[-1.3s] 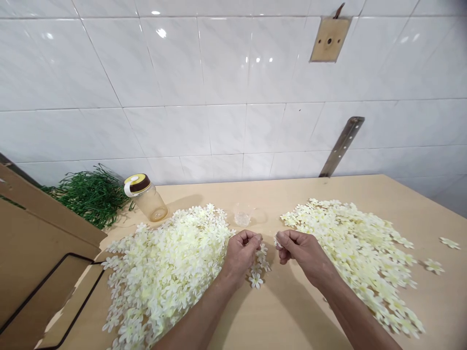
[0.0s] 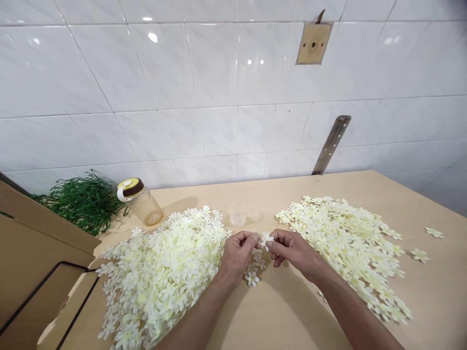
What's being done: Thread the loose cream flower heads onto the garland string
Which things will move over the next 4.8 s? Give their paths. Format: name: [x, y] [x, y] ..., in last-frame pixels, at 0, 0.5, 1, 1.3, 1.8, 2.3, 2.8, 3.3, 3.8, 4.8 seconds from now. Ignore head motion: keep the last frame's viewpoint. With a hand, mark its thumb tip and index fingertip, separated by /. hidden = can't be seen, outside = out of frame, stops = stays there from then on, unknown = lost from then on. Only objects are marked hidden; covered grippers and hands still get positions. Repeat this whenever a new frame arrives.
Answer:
right hand: [267, 242]/[270, 250] [267, 251]/[270, 258] [273, 234]/[277, 242] [270, 235]/[273, 248] [266, 241]/[264, 247] [265, 250]/[267, 254] [269, 237]/[273, 255] [266, 240]/[271, 252] [268, 236]/[276, 254] [275, 234]/[278, 247]

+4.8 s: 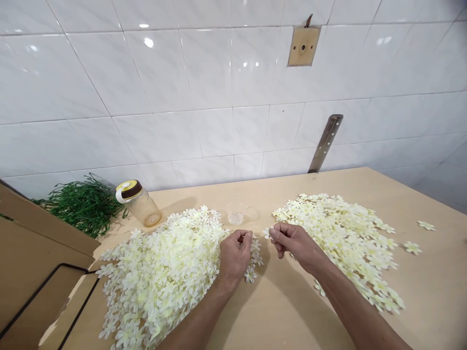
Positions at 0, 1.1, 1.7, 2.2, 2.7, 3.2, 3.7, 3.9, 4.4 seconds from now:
small stack of cream flower heads: [268, 233] [265, 239] [264, 239] [268, 249] [270, 247] [271, 236] [266, 241] stops
left hand: [252, 234]/[254, 238] [256, 230]/[253, 240] [264, 241]/[260, 227] [271, 254]/[267, 251] [271, 251]/[270, 253] [255, 234]/[247, 251] [262, 240]/[263, 245] [262, 241]/[262, 247] [258, 235]/[254, 245]
right hand: [270, 230]/[274, 244] [268, 243]/[268, 248] [265, 241]/[269, 250] [271, 253]/[279, 259] [274, 249]/[281, 256] [276, 233]/[279, 246] [270, 243]/[271, 249] [268, 241]/[265, 246] [266, 240]/[276, 251]

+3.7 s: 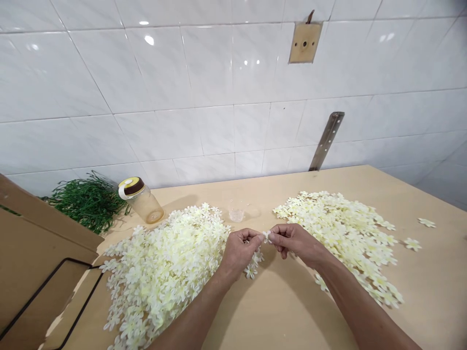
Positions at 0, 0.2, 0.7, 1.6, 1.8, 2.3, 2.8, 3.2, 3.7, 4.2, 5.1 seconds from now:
small stack of cream flower heads: [266, 237] [265, 236] [267, 237] [247, 231] [254, 233] [259, 234] [262, 237] [260, 238] [265, 235] [261, 232] [265, 235]
left hand: [263, 236]/[264, 241] [263, 237]/[263, 243] [258, 231]/[255, 241] [252, 234]/[252, 222] [257, 236]/[260, 222] [262, 235]/[258, 225] [263, 233]/[261, 235] [258, 231]/[256, 232] [253, 226]/[252, 231] [259, 229]/[259, 237] [255, 227]/[253, 239]
right hand: [270, 239]/[271, 245] [269, 236]/[266, 242] [267, 236]/[277, 247] [260, 234]/[259, 240] [259, 233]/[256, 241] [264, 230]/[265, 242] [265, 235]/[265, 243] [261, 238]/[265, 247] [266, 228]/[270, 244] [263, 233]/[266, 243] [266, 229]/[275, 245]

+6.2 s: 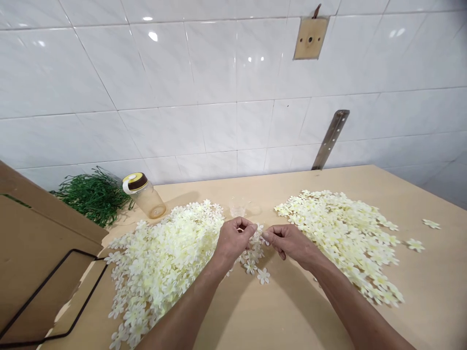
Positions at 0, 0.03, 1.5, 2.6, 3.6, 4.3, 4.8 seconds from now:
left hand: [256, 226]/[253, 232] [254, 227]/[253, 233] [225, 236]/[228, 235] [340, 270]/[328, 227] [283, 219]/[284, 214] [284, 228]/[290, 225] [273, 231]/[275, 230]
right hand: [263, 234]/[274, 247] [263, 234]/[271, 246] [278, 220]/[277, 219] [323, 203]/[321, 200] [304, 219]/[302, 225] [305, 243]/[302, 250] [302, 241]/[298, 248]

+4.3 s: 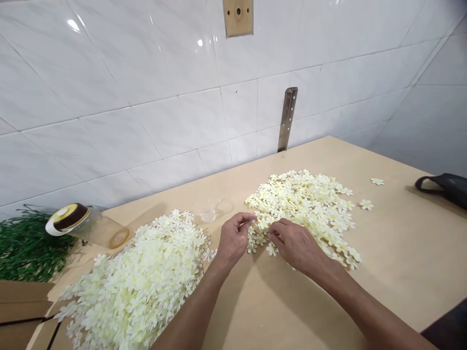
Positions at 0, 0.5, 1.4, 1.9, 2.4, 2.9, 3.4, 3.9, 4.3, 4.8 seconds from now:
single cream flower head: hidden hidden [250, 218] [245, 209] hidden hidden hidden hidden hidden hidden
small stack of cream flower heads: hidden hidden [240, 235] [232, 234] [224, 233] [216, 232] [224, 231] [225, 233] [226, 237] [230, 229]
left hand: [252, 224]/[257, 219] [242, 229]/[245, 227] [243, 242]/[241, 230] [235, 231]/[238, 232] unknown
right hand: [274, 233]/[273, 240] [270, 232]/[269, 239] [250, 216]/[251, 219] [243, 208]/[248, 216] [188, 235]/[178, 228] [247, 247]/[239, 243] [233, 234]/[228, 223] [225, 238]/[220, 231] [222, 239]/[227, 241] [231, 225]/[233, 232]

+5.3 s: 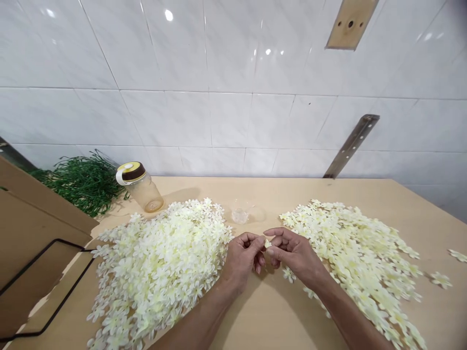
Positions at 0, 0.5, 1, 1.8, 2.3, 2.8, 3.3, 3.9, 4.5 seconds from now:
left hand: [265, 237]/[265, 247] [269, 244]/[275, 245] [273, 243]/[276, 259] [270, 243]/[273, 259] [269, 241]/[269, 249] [268, 243]/[267, 249] [266, 237]/[267, 243] [267, 243]/[268, 245] [269, 240]/[266, 246]
right hand: [268, 248]/[265, 239] [268, 245]/[265, 237] [273, 236]/[270, 249] [271, 246]/[271, 248] [272, 240]/[269, 242] [270, 246]/[269, 246] [272, 242]/[265, 237] [267, 247]/[265, 244] [267, 248]/[266, 243]

